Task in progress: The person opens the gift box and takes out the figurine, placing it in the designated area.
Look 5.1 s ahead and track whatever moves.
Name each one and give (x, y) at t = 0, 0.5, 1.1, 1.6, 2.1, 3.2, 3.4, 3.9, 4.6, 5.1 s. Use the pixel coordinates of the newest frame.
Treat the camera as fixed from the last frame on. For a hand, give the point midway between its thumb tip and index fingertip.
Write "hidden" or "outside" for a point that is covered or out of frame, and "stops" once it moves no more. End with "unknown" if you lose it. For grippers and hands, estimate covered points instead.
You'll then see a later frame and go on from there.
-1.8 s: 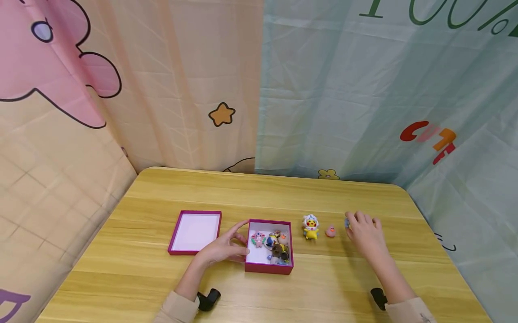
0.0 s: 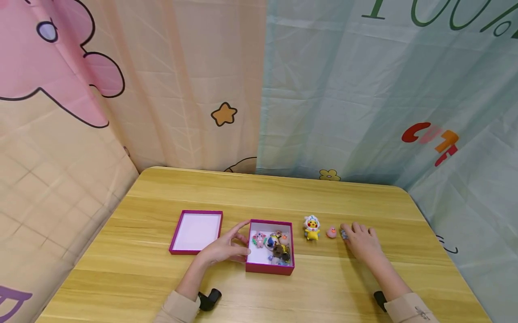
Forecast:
right hand: (343, 235) (343, 235) (336, 217) (305, 216) (280, 225) (256, 242) (255, 243) (254, 244) (254, 243) (255, 239)

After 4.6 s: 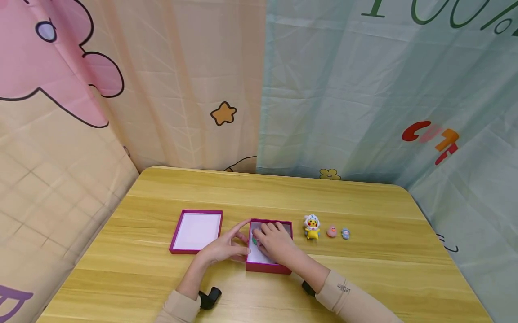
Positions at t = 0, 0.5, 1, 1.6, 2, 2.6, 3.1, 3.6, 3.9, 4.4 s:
pink and green figurine: (256, 240) (257, 238) (268, 229) (301, 219) (319, 222) (343, 224) (360, 229) (364, 235) (361, 235) (360, 236)
right hand: (254, 242) (254, 238) (266, 231) (297, 221) (316, 223) (341, 227) (358, 231) (364, 235) (361, 236) (360, 237)

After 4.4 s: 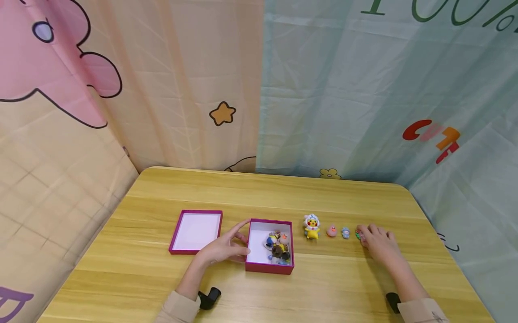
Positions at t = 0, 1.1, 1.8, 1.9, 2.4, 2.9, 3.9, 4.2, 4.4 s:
right hand: (360, 236) (352, 225) (308, 220) (302, 222) (281, 231) (270, 241) (264, 244) stops

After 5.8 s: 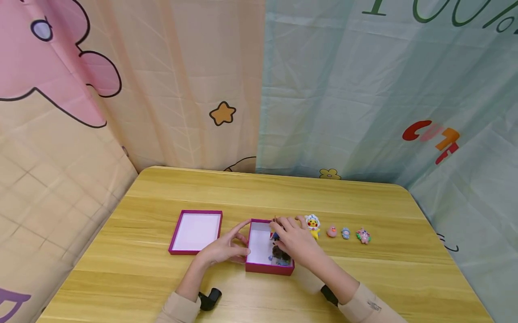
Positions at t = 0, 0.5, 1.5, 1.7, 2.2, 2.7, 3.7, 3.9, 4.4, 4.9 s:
dark blue and yellow figurine: (275, 235) (290, 233) (313, 255) (314, 260) (313, 263) (313, 264) (313, 264) (313, 264) (317, 256) (317, 256)
right hand: (271, 236) (286, 233) (310, 254) (310, 259) (310, 263) (309, 264) (310, 262) (310, 261) (311, 255) (296, 243)

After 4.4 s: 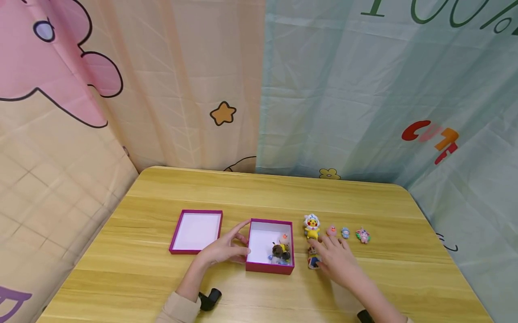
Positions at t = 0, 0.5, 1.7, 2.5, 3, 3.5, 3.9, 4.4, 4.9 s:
brown and yellow figurine: (281, 251) (281, 251) (281, 251) (276, 248) (275, 248) (275, 249) (275, 249) (274, 248) (271, 241)
right hand: (311, 254) (296, 242) (271, 249) (273, 250) (273, 251) (273, 251) (272, 251) stops

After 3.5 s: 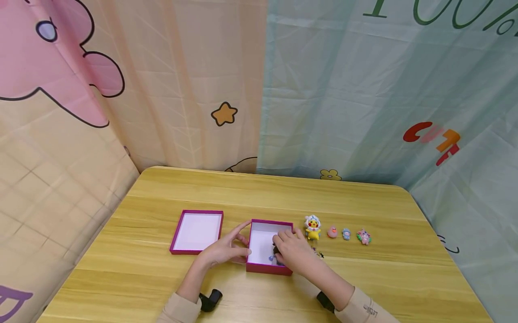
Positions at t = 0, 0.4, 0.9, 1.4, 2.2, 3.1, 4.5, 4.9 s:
brown and yellow figurine: (276, 249) (276, 250) (275, 249) (272, 242) (295, 228) (330, 242) (332, 252) (332, 253)
right hand: (274, 252) (272, 252) (271, 252) (269, 251) (292, 240) (329, 253) (331, 264) (331, 263)

